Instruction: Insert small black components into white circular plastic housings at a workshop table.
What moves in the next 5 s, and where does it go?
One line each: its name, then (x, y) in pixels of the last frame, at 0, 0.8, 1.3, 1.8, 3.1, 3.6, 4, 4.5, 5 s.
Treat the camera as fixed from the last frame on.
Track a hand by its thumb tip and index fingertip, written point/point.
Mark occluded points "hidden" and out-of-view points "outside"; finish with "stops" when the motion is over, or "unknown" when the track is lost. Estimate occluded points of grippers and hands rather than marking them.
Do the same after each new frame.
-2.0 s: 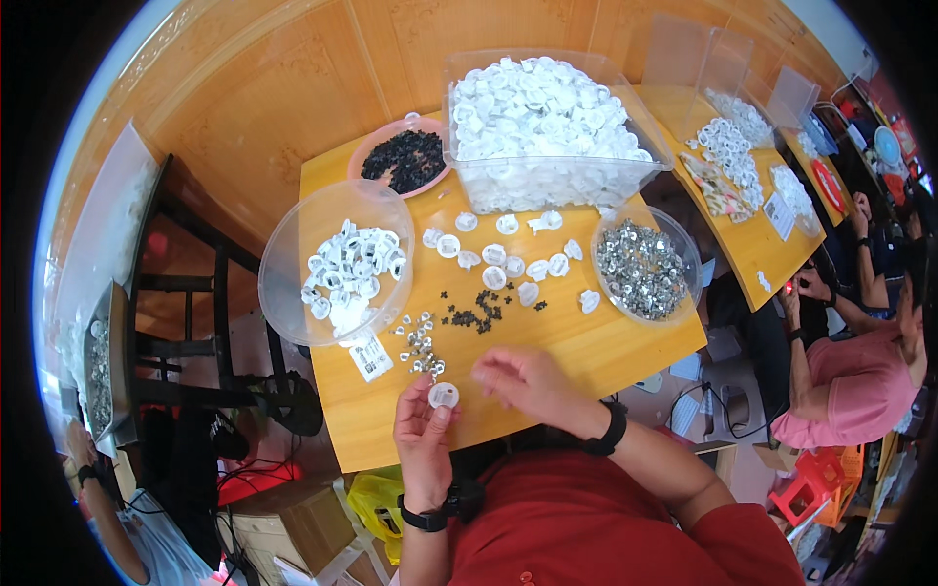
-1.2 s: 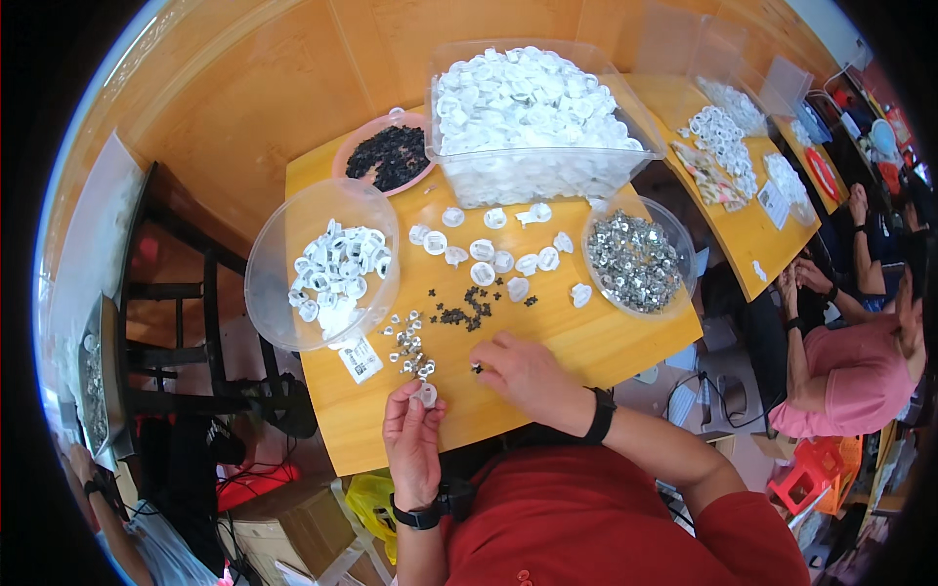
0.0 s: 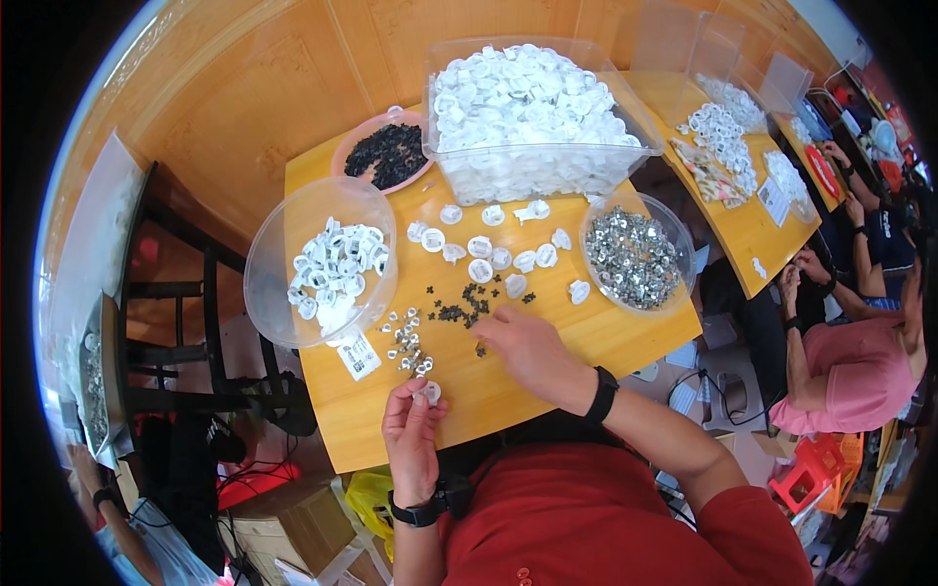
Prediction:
white circular plastic housing: (429, 393) (437, 395) (443, 394) (447, 393) (448, 394) (456, 396) (456, 389) stops
small silver metal clip: (479, 349) (459, 378) (454, 384) (454, 387) (456, 388) (460, 384) (463, 380) (465, 383) hidden
left hand: (420, 397)/(421, 384) (454, 386)/(450, 378) (452, 389)/(454, 387) (443, 390)/(445, 387) (444, 392)/(447, 386) (447, 394)/(447, 386) (452, 399)/(442, 378) stops
right hand: (493, 340)/(488, 337) (466, 374)/(463, 371) (462, 378)/(461, 388) (472, 388)/(473, 381) (472, 386)/(475, 381) (473, 396)/(472, 386) (481, 387)/(484, 380) (479, 388)/(484, 381) (478, 403)/(476, 391)

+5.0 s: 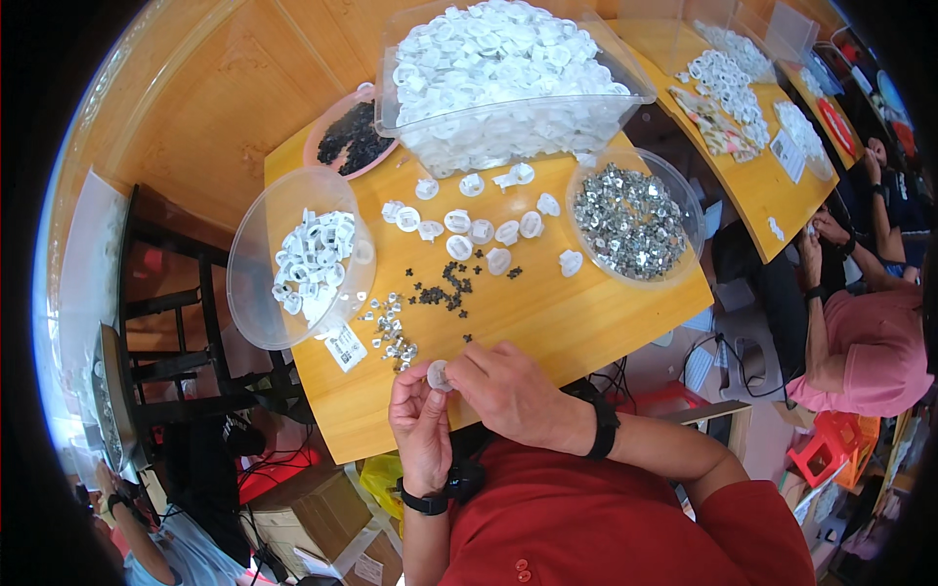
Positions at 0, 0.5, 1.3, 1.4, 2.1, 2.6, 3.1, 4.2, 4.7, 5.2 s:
small silver metal clip: hidden hidden (448, 374) (450, 374) hidden hidden (448, 374) (457, 363) (474, 367) (446, 368)
left hand: (440, 391)/(426, 365) (440, 387)/(430, 366) (436, 385)/(436, 363) (437, 384)/(436, 362) (433, 378)/(434, 355) (433, 378)/(435, 356) (441, 378)/(442, 360) (461, 382)/(452, 362) (459, 379)/(461, 367) (445, 378)/(443, 374)
right hand: (462, 392)/(460, 379) (463, 397)/(447, 376) (462, 369)/(464, 363) (460, 369)/(463, 364) (463, 386)/(457, 371) (460, 388)/(456, 378) (455, 365)/(453, 358) (469, 360)/(456, 357) (480, 357)/(468, 323) (464, 363)/(465, 354)

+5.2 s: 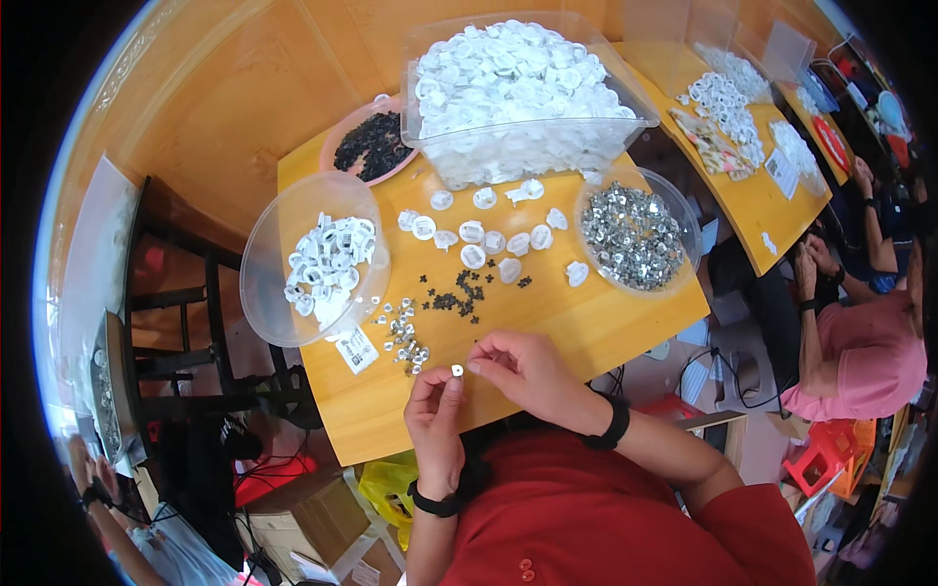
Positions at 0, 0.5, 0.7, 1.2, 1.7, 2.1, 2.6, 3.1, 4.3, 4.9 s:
white circular plastic housing: hidden hidden hidden hidden (442, 376) (449, 377) (457, 385) hidden (465, 382) (462, 373)
small silver metal clip: (457, 371) (463, 374) (465, 374) (469, 365) (473, 383) (462, 385) (452, 377) (457, 374) stops
left hand: (456, 380)/(454, 376) (464, 382)/(459, 381) (463, 382)/(460, 381) (453, 384)/(452, 380) (445, 386)/(441, 385) (438, 386)/(434, 382) (449, 384)/(445, 379) (458, 382)/(457, 379) (457, 382)/(453, 372) (457, 385)/(447, 368)
right hand: (477, 365)/(478, 357) (473, 367)/(477, 365) (474, 365)/(479, 362) (481, 363)/(484, 360) (483, 381)/(487, 376) (472, 383)/(475, 376) (465, 373)/(462, 374) (470, 370)/(470, 367) (478, 372)/(483, 368) (487, 385)/(486, 374)

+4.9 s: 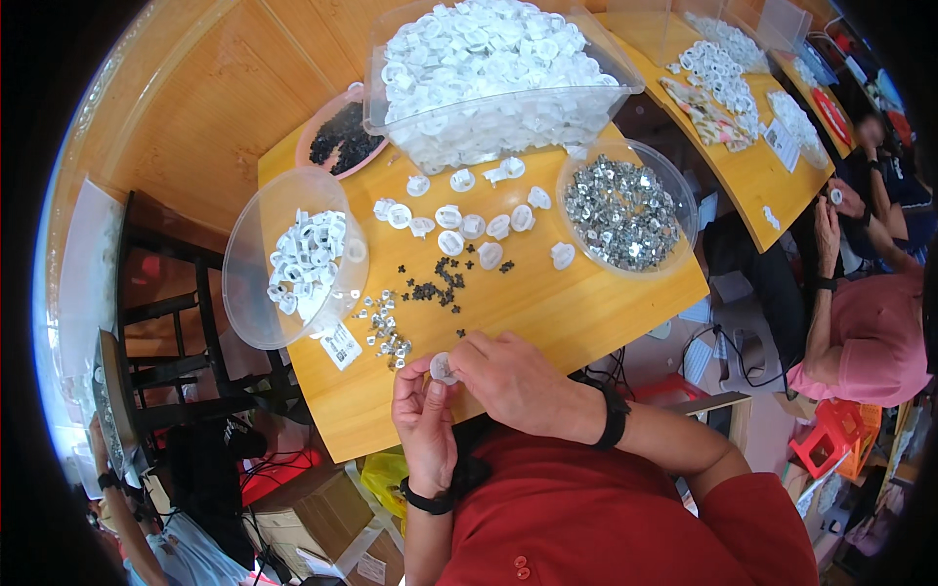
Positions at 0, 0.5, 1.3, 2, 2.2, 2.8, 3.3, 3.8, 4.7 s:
right hand: (468, 379)/(467, 368) (467, 384)/(460, 378) (466, 365)/(461, 353) (450, 367)/(452, 364) (449, 369)/(453, 364) (458, 369)/(457, 363) (455, 375)/(456, 371) (453, 375)/(453, 368) (467, 309)/(470, 303)

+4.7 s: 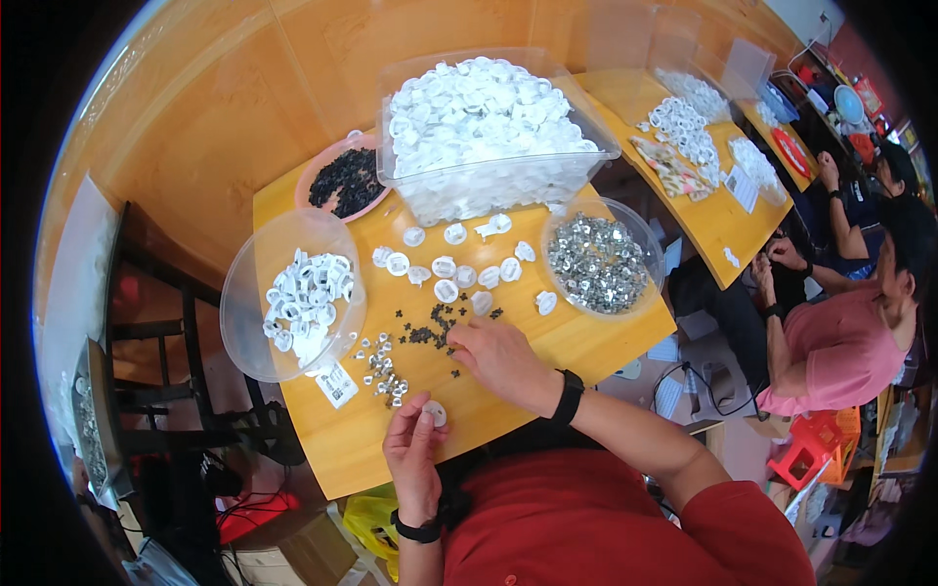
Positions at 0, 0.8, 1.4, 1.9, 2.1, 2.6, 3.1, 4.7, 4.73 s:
white circular plastic housing: (432, 415) (452, 404) (427, 414) (425, 418) (430, 414) (433, 403) (431, 408) hidden hidden
small black cross-shaped component: (450, 349) (463, 349) (441, 388) (439, 397) (438, 391) (437, 404) hidden hidden hidden
left hand: (426, 414)/(423, 395) (448, 393)/(453, 384) (433, 389)/(438, 392) (429, 395)/(436, 399) (414, 398)/(429, 388) (420, 413)/(420, 385) (418, 419)/(422, 400) (300, 368)/(320, 329) (301, 366)/(324, 326)
right hand: (459, 352)/(462, 346) (464, 353)/(465, 346) (459, 384)/(456, 378) (460, 402)/(453, 395) (453, 398)/(454, 391) (447, 409)/(457, 402) (444, 418)/(449, 414) (500, 377)/(501, 371) (500, 375)/(502, 370)

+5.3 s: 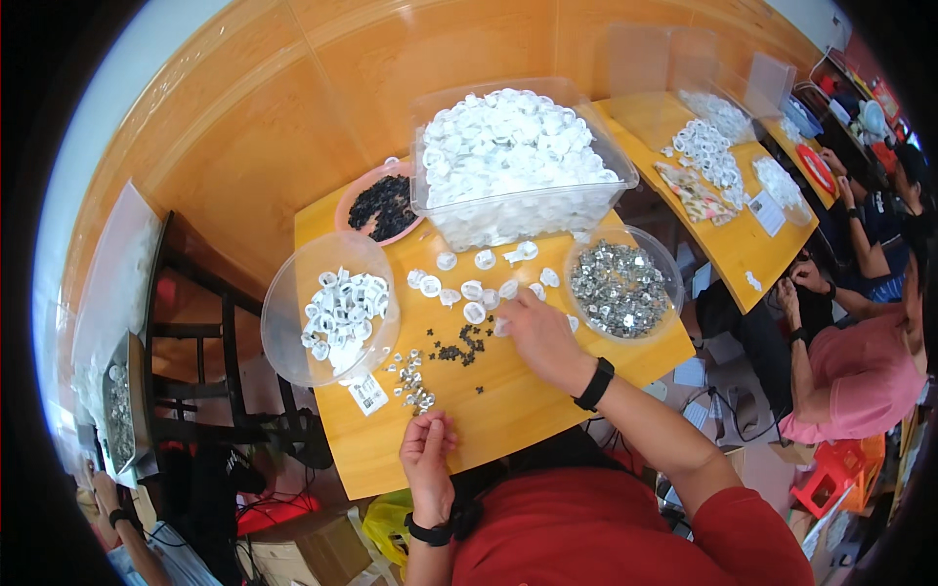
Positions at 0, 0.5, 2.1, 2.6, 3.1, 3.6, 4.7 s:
white circular plastic housing: (501, 327) (463, 410) (397, 434) (404, 434) (406, 437) (437, 442) (437, 427)
small silver metal clip: hidden hidden hidden hidden (426, 406) (427, 420) (440, 429)
left hand: (435, 421)/(438, 412) (467, 426)/(455, 403) (381, 440)/(386, 421) (387, 437)/(393, 420) (390, 434)/(397, 421) (427, 430)/(428, 428) (421, 433)/(425, 422)
right hand: (512, 325)/(504, 311) (472, 405)/(469, 403) (452, 398)/(437, 384) (437, 396)/(431, 389) (430, 399)/(428, 397) (432, 415)/(430, 410) (459, 436)/(455, 427)

